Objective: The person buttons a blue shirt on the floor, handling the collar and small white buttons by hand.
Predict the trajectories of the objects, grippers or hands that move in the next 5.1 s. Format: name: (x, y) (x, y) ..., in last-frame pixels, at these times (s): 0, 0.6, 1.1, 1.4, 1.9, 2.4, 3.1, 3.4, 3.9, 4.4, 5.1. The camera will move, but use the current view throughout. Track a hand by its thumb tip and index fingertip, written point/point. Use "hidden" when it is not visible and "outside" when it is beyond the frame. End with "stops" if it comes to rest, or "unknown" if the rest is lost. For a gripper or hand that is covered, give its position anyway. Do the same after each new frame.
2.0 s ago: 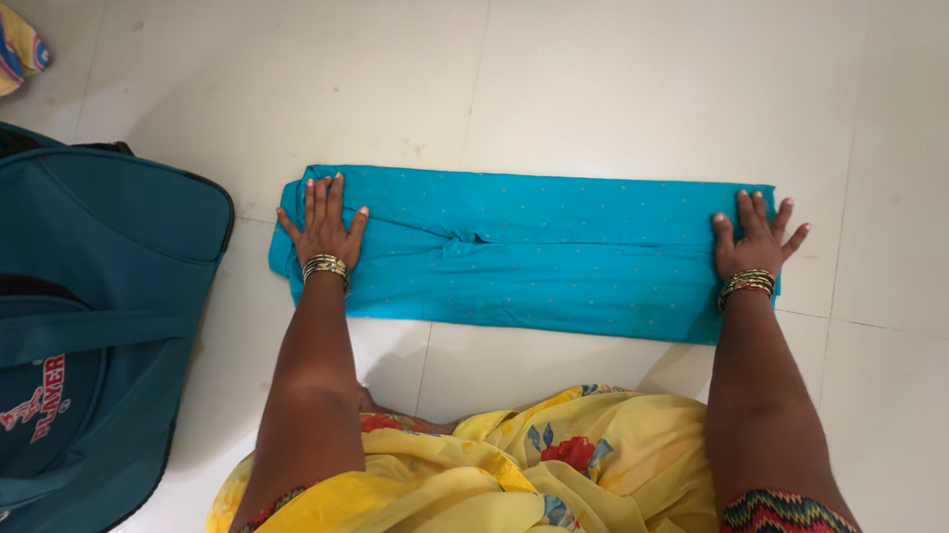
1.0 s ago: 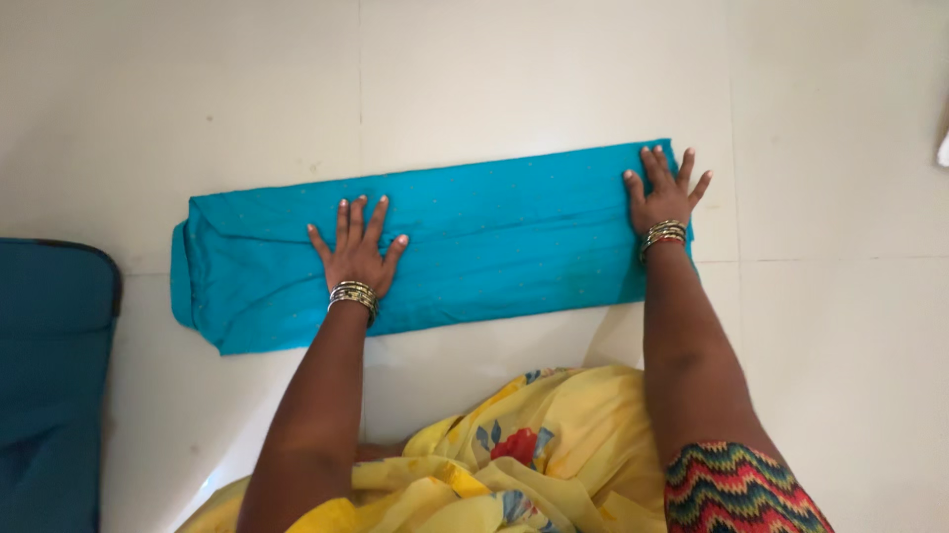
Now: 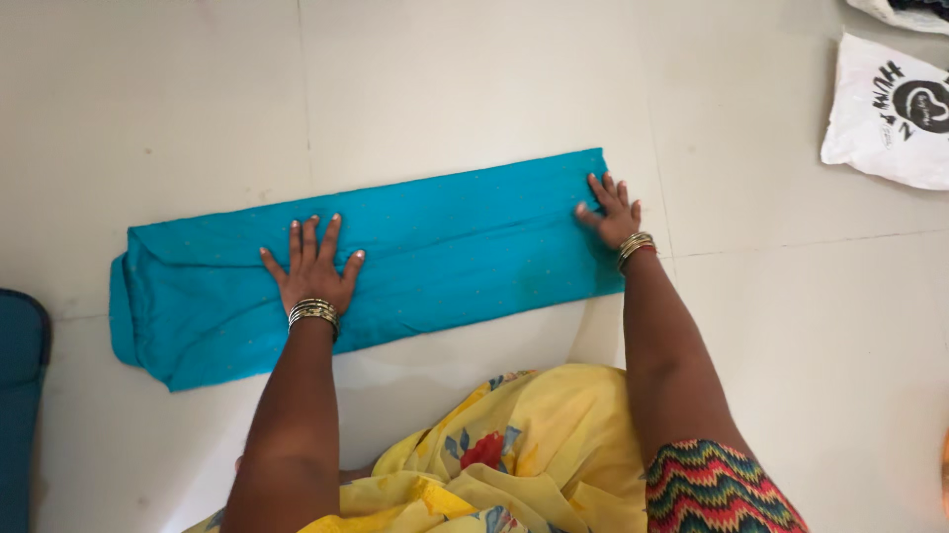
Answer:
turquoise button-up shirt: (383, 262) (389, 249) (389, 248) (389, 247) (391, 235) (426, 229) (423, 228) (418, 227) (417, 268) stops
left hand: (361, 254)/(335, 218) (366, 268)/(350, 255) (357, 252)/(346, 253) (356, 248)/(340, 253) (357, 238)/(346, 236) (419, 231)/(408, 216) (405, 260)/(384, 211) (355, 246)/(319, 204) (358, 275)/(322, 236) stops
right hand: (584, 203)/(595, 177) (594, 224)/(598, 209) (595, 200)/(602, 196) (594, 195)/(602, 191) (596, 182)/(597, 183) (579, 184)/(600, 185) (590, 186)/(607, 194) (586, 184)/(603, 189) (581, 190)/(595, 185) (374, 291)/(372, 242) (525, 185)/(547, 152)

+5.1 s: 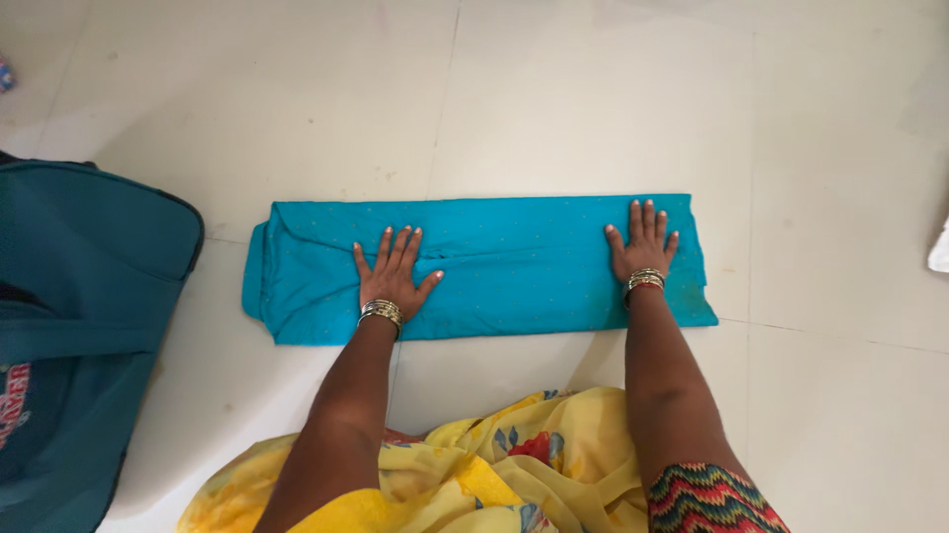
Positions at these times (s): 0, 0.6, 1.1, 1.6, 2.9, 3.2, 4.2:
turquoise button-up shirt: (479, 268) (479, 268) (479, 268) (493, 301) (531, 356) (467, 278) (525, 258)
left hand: (441, 274)/(418, 231) (403, 276)/(381, 252) (234, 261)/(224, 247) (232, 250)/(222, 236) (165, 451)/(143, 427) (305, 236)/(253, 212) (480, 412)/(475, 378)
right hand: (609, 229)/(637, 203) (602, 283)/(634, 249) (458, 346)/(446, 313) (407, 337)/(413, 303) outside (590, 145)/(614, 93) (544, 225)/(550, 236)

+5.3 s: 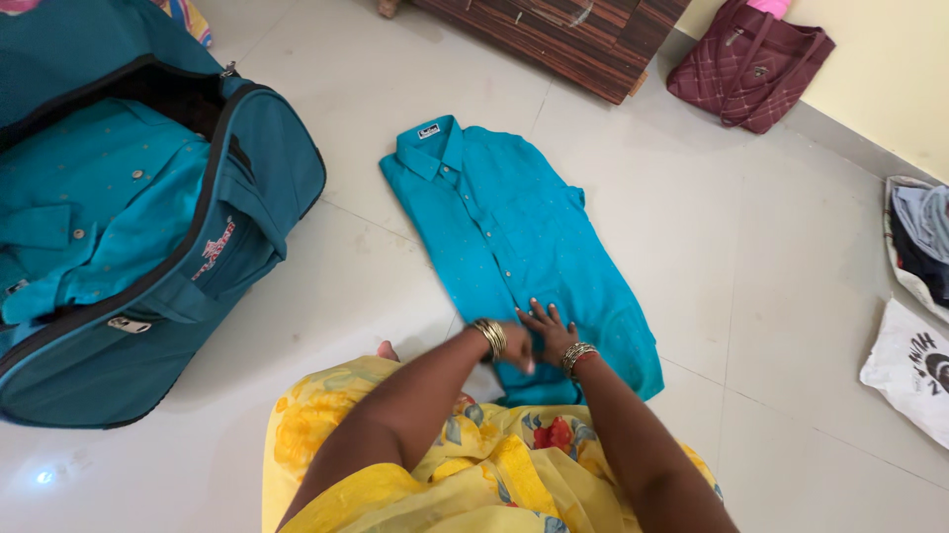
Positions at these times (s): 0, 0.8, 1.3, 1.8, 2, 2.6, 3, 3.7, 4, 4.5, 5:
turquoise button-up shirt: (526, 252) (537, 283) (542, 289) (558, 302) (570, 313) (562, 298) (566, 295) (564, 298) (569, 296) (550, 304) (542, 311)
left hand: (528, 374)/(522, 360) (476, 267)/(463, 268) (478, 266)/(476, 272) (479, 273)/(477, 281) (489, 298)/(488, 305) (508, 294)/(501, 302) (519, 297)/(507, 299) (515, 296)/(508, 296) (526, 295)/(520, 291) (544, 328)/(529, 318) (526, 313)/(512, 315)
right hand: (533, 366)/(518, 313) (545, 358)/(536, 327) (528, 381)/(513, 357) (523, 329)/(519, 321) (522, 319)/(519, 310) (518, 301)/(516, 303) (524, 298)/(527, 300) (523, 304)/(526, 300) (530, 296)/(534, 289) (557, 287)/(562, 282) (549, 292)/(551, 283)

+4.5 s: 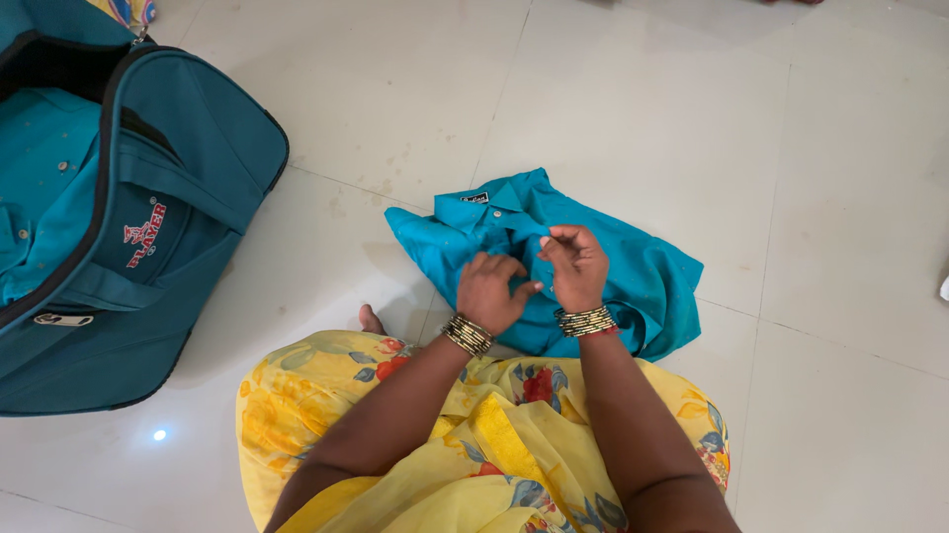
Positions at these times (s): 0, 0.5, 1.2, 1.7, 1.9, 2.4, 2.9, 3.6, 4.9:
turquoise button-up shirt: (541, 259) (535, 268) (528, 273) (528, 278) (525, 278) (521, 276) (524, 258) (519, 251) (508, 248)
left hand: (536, 287)/(520, 278) (521, 272)/(507, 276) (512, 262)/(504, 266) (520, 266)/(508, 274) (520, 266)/(509, 274) (515, 258)/(507, 267) (548, 294)/(534, 289) (526, 272)/(518, 280) (487, 229)/(486, 237)
right hand: (547, 239)/(553, 233) (537, 247)/(539, 236) (528, 263)/(535, 240) (529, 261)/(538, 239) (527, 260)/(535, 241) (523, 272)/(522, 242) (535, 254)/(546, 230) (539, 265)/(541, 242) (545, 277)/(549, 231)

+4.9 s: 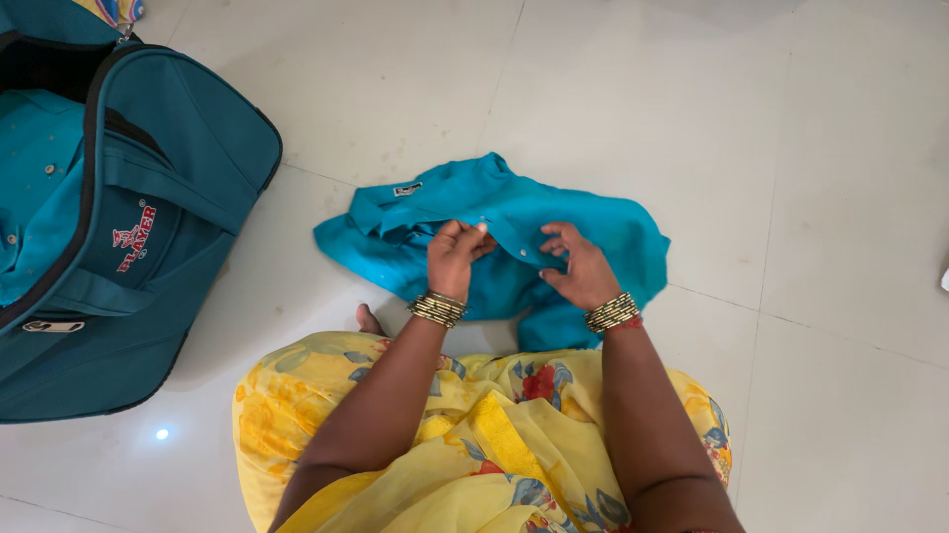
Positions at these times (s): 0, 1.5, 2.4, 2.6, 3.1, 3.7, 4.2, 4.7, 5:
turquoise button-up shirt: (504, 246) (490, 236) (490, 226) (488, 233) (495, 228) (484, 226) stops
left hand: (482, 227)/(481, 236) (518, 261)/(510, 268) (504, 243)/(493, 254) (476, 222)/(474, 228) (485, 226)/(482, 232) (512, 258)/(512, 256) (511, 256)/(514, 251) (513, 257)/(505, 266) (510, 257)/(500, 265)
right hand: (541, 274)/(545, 228) (531, 261)/(535, 240) (537, 259)/(537, 226) (531, 273)/(538, 228) (528, 262)/(537, 225) (532, 254)/(537, 231) (526, 257)/(537, 227) (523, 257)/(530, 235) (521, 264)/(522, 235)

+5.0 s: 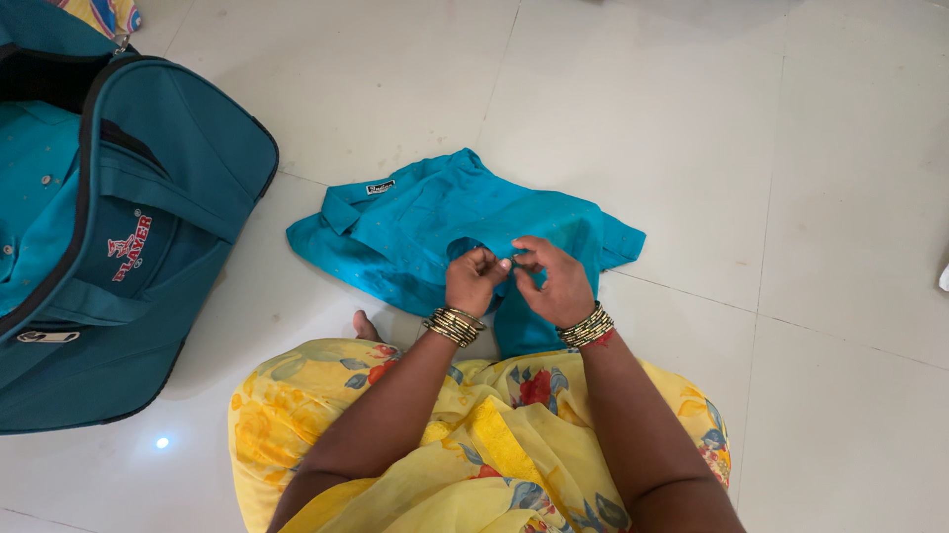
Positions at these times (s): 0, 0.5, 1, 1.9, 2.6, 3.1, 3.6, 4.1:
turquoise button-up shirt: (482, 231) (482, 232) (481, 236) (479, 241) (472, 242) (478, 252) (488, 241) (779, 58)
left hand: (508, 262)/(498, 270) (508, 262)/(496, 271) (549, 295)/(536, 292) (519, 271)/(516, 278) (516, 269)/(507, 278) (507, 304)/(475, 264) (458, 266)/(464, 267) (339, 62)/(363, 9)
right hand: (519, 269)/(520, 240) (510, 276)/(510, 242) (547, 248)/(566, 214) (531, 269)/(538, 234) (519, 280)/(526, 234) (626, 233)/(637, 216) (622, 237)/(632, 246) outside

